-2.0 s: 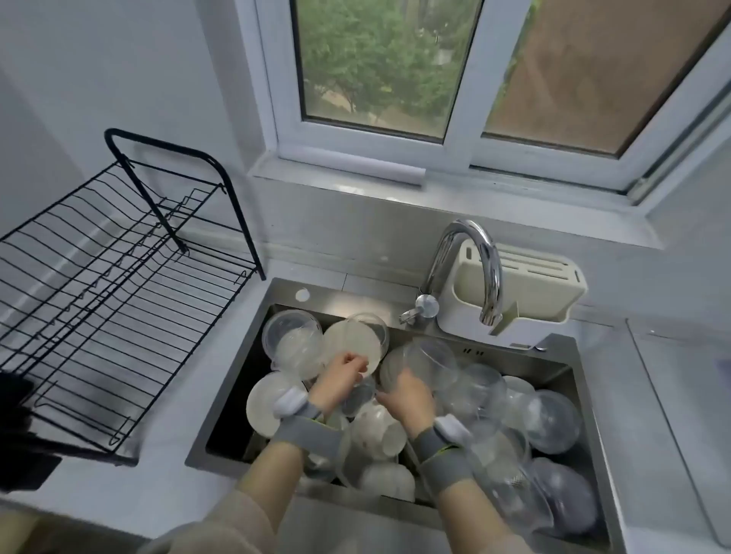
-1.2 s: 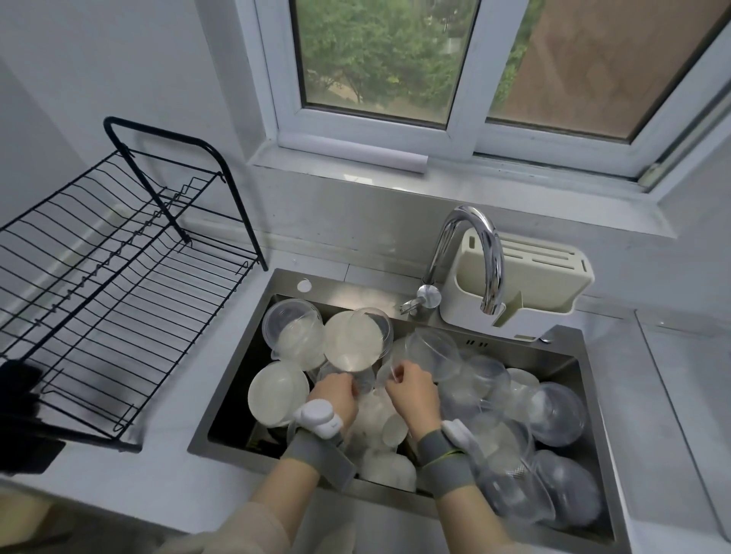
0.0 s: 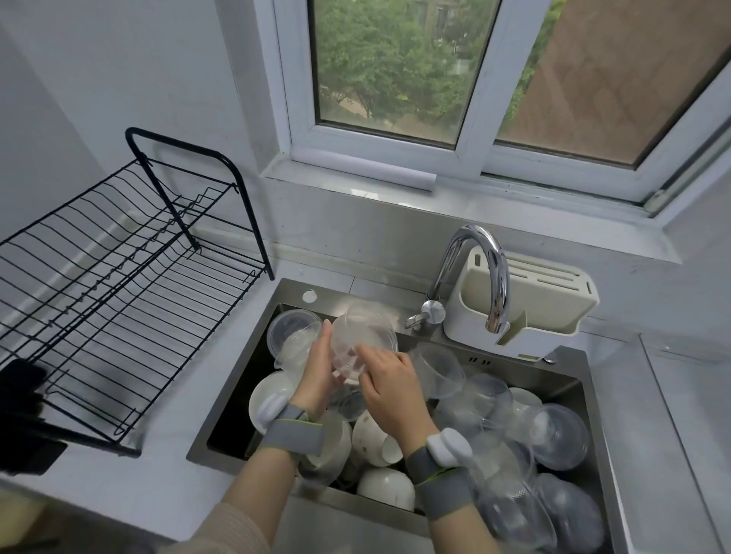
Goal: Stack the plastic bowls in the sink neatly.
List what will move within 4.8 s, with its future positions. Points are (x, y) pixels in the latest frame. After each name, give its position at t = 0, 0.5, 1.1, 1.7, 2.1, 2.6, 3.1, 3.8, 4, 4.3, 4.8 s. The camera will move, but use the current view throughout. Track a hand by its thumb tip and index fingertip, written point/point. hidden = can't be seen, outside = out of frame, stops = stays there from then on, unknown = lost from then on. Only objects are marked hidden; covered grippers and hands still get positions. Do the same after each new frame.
clear plastic bowl: (361, 346) (364, 347) (358, 354) (357, 360) (359, 361) (356, 363) (352, 364) (332, 346) (322, 349) (332, 346) (334, 349)
clear plastic bowl: (436, 370) (436, 370) (437, 367) (425, 374) (416, 385) (416, 384) (410, 375) (400, 315) (370, 316) (340, 338) hidden
left hand: (330, 322)/(357, 337) (344, 344)/(343, 337) (337, 357)/(335, 345) (337, 360)/(335, 349) (340, 362)/(338, 349) (336, 363)/(336, 350) (336, 354)/(331, 355) (297, 331)/(310, 342) (304, 326)/(315, 338) (314, 317)/(323, 331) (315, 347)/(312, 330)
right hand: (366, 366)/(350, 355) (366, 381)/(349, 364) (419, 398)/(424, 375) (421, 402)/(414, 384) (415, 416)/(407, 399) (416, 414)/(409, 413) (401, 376)/(401, 391) (376, 338)/(371, 321) (354, 344)/(346, 329) (325, 359)/(318, 354) (398, 355)/(393, 343)

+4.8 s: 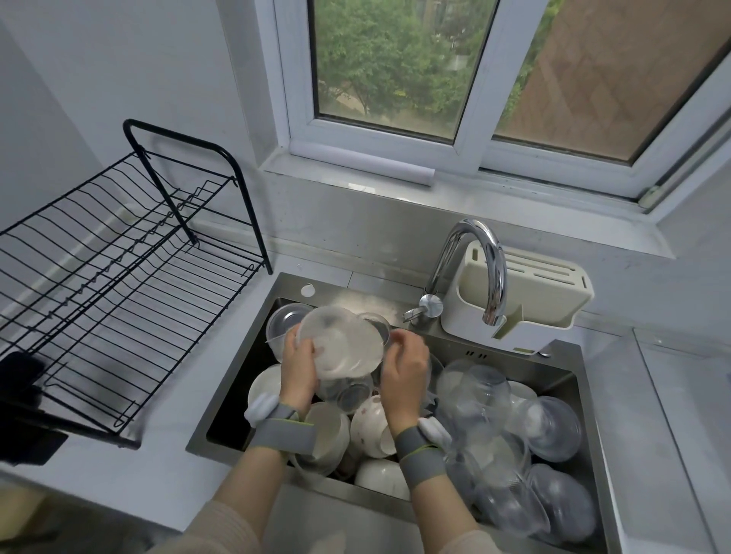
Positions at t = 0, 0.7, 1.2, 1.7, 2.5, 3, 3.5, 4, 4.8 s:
clear plastic bowl: (333, 342) (342, 343) (347, 350) (331, 341) (337, 337) (329, 338) (334, 342) (330, 339) (306, 317)
clear plastic bowl: (412, 372) (408, 372) (409, 353) (397, 320) (340, 335) hidden hidden hidden hidden
clear plastic bowl: hidden hidden hidden hidden (412, 372) (407, 373) (407, 354) (370, 309) hidden
left hand: (314, 340)/(312, 323) (325, 345)/(320, 328) (323, 326)/(320, 326) (306, 328)/(312, 333) (314, 335)/(312, 318) (311, 337)/(299, 321) (313, 340)/(307, 321) (321, 321)/(307, 312) (280, 321)/(270, 300)
right hand: (396, 348)/(392, 336) (385, 394)/(403, 393) (384, 352)/(385, 360) (368, 341)/(368, 334) (356, 342)/(348, 339) (403, 409)/(404, 394) (380, 358)/(375, 350) (350, 338)/(338, 310) (348, 357)/(343, 318)

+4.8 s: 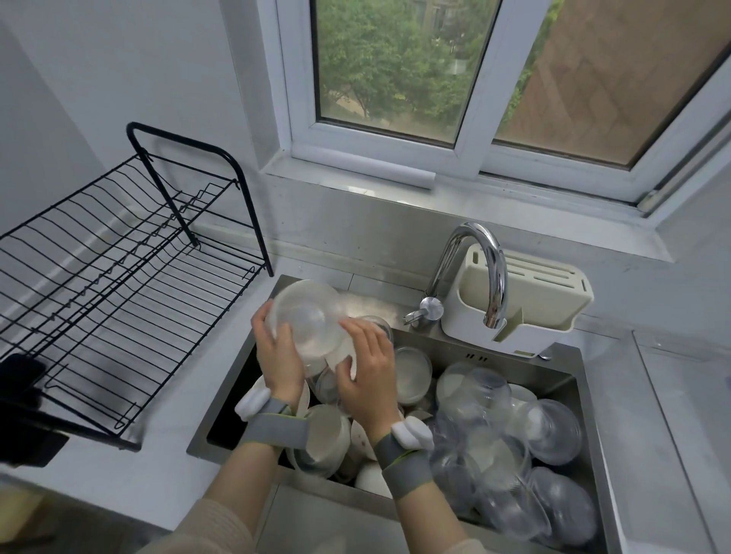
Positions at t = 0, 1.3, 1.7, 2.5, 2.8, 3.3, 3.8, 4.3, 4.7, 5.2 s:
clear plastic bowl: (308, 320) (297, 333) (292, 339) (290, 370) (302, 369) (322, 364) (296, 359) (221, 353) (247, 351) (266, 366)
clear plastic bowl: (348, 394) (348, 394) (332, 391) (323, 401) (350, 365) (325, 359) (237, 377) hidden hidden hidden
clear plastic bowl: (321, 443) (321, 443) (321, 443) (321, 443) (321, 443) (321, 443) (321, 443) (321, 443) (338, 422) (363, 349)
left hand: (283, 323)/(272, 302) (274, 340)/(267, 318) (269, 344)/(261, 323) (271, 373)/(261, 354) (283, 360)/(269, 350) (310, 355)/(289, 342) (285, 356)/(278, 328) (198, 365)/(197, 342) (215, 362)/(216, 336) (245, 360)/(237, 341)
right hand: (350, 359)/(345, 320) (333, 405)/(363, 368) (323, 399)/(348, 385) (320, 384)/(340, 387) (345, 384)/(368, 386) (334, 384)/(327, 358) (286, 386)/(282, 375) (362, 403)/(370, 395) (353, 439)/(350, 447) (368, 380)/(364, 386)

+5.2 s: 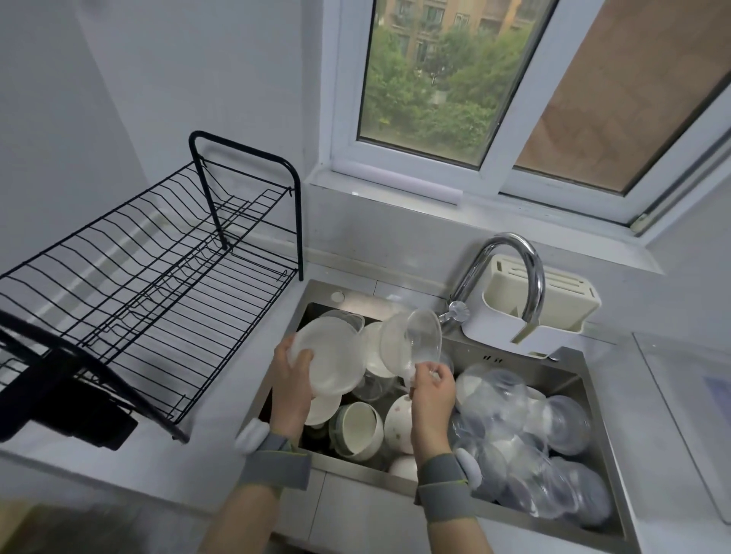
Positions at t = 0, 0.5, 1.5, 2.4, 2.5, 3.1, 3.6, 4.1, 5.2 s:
clear plastic bowl: (328, 355) (347, 353) (299, 348) (307, 345) (311, 345) (323, 336) (270, 345) (280, 345) (310, 342)
clear plastic bowl: (410, 343) (381, 342) hidden hidden hidden hidden hidden hidden hidden
clear plastic bowl: (372, 385) (371, 383) (369, 378) (388, 297) (377, 293) (327, 331) hidden hidden hidden
clear plastic bowl: hidden hidden hidden hidden hidden hidden hidden (376, 381) (316, 335)
left hand: (310, 349)/(299, 333) (331, 330)/(317, 327) (282, 356)/(265, 344) (296, 348)/(273, 340) (301, 344)/(277, 337) (315, 327)/(293, 333) (255, 350)/(235, 349) (266, 350)/(247, 347) (289, 331)/(271, 342)
right hand: (418, 369)/(418, 374) (391, 367)/(399, 322) (363, 366)/(373, 351) (369, 326)/(367, 321) (353, 320)/(353, 318) (318, 355)/(307, 339) (342, 362)/(335, 345) (360, 397)/(352, 365) (297, 354)/(304, 358)

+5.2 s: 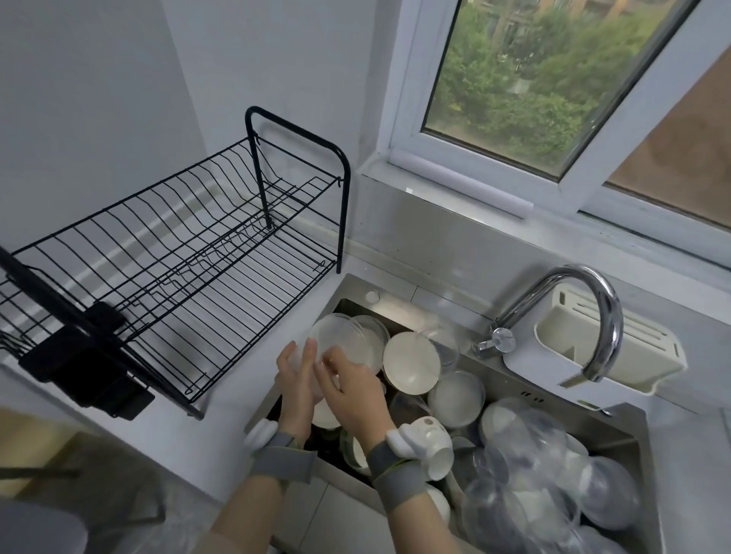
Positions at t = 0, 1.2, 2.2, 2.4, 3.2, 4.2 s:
clear plastic bowl: (333, 348) (279, 358) (321, 358) (318, 357) (304, 355) (294, 360)
clear plastic bowl: (370, 339) (370, 339) (387, 315) (346, 329) hidden hidden
left hand: (312, 336)/(295, 339) (256, 364)/(255, 360) (311, 351)/(285, 351) (308, 345)/(285, 351) (287, 360)/(268, 350) (277, 364)/(261, 354)
right hand: (317, 362)/(323, 366) (333, 382)/(330, 356) (363, 340)/(360, 332) (331, 351)/(328, 352) (343, 369)/(334, 347) (341, 368)/(336, 367)

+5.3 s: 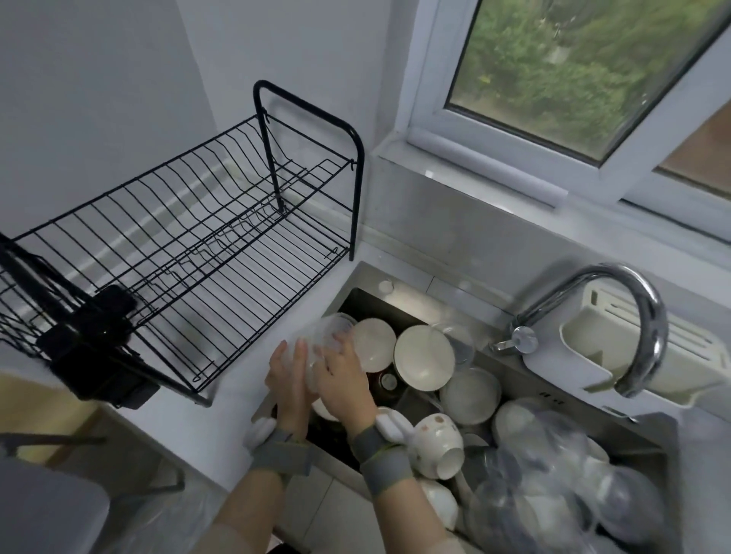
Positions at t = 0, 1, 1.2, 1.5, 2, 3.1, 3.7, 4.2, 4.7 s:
clear plastic bowl: (321, 348) (325, 347) (333, 346) (339, 350) (339, 354) (350, 347) (359, 349) (334, 342) (350, 347)
clear plastic bowl: (458, 348) (458, 348) (457, 343) (460, 343) (454, 341) (361, 342) (361, 344) hidden hidden
clear plastic bowl: hidden hidden hidden hidden hidden hidden hidden (422, 390) (438, 351)
left hand: (302, 338)/(284, 341) (308, 348)/(288, 338) (314, 348)/(298, 337) (321, 349)/(306, 339) (323, 352)/(314, 344) (332, 337)/(318, 338) (335, 350)/(351, 352) (305, 337)/(317, 340) (327, 340)/(328, 339)
right hand: (320, 360)/(315, 346) (434, 349)/(464, 346) (428, 341)/(485, 345) (421, 345)/(469, 342) (426, 337)/(444, 346) (340, 354)/(343, 369) (340, 358)/(337, 350) (398, 383)/(416, 364) (416, 365)/(415, 361)

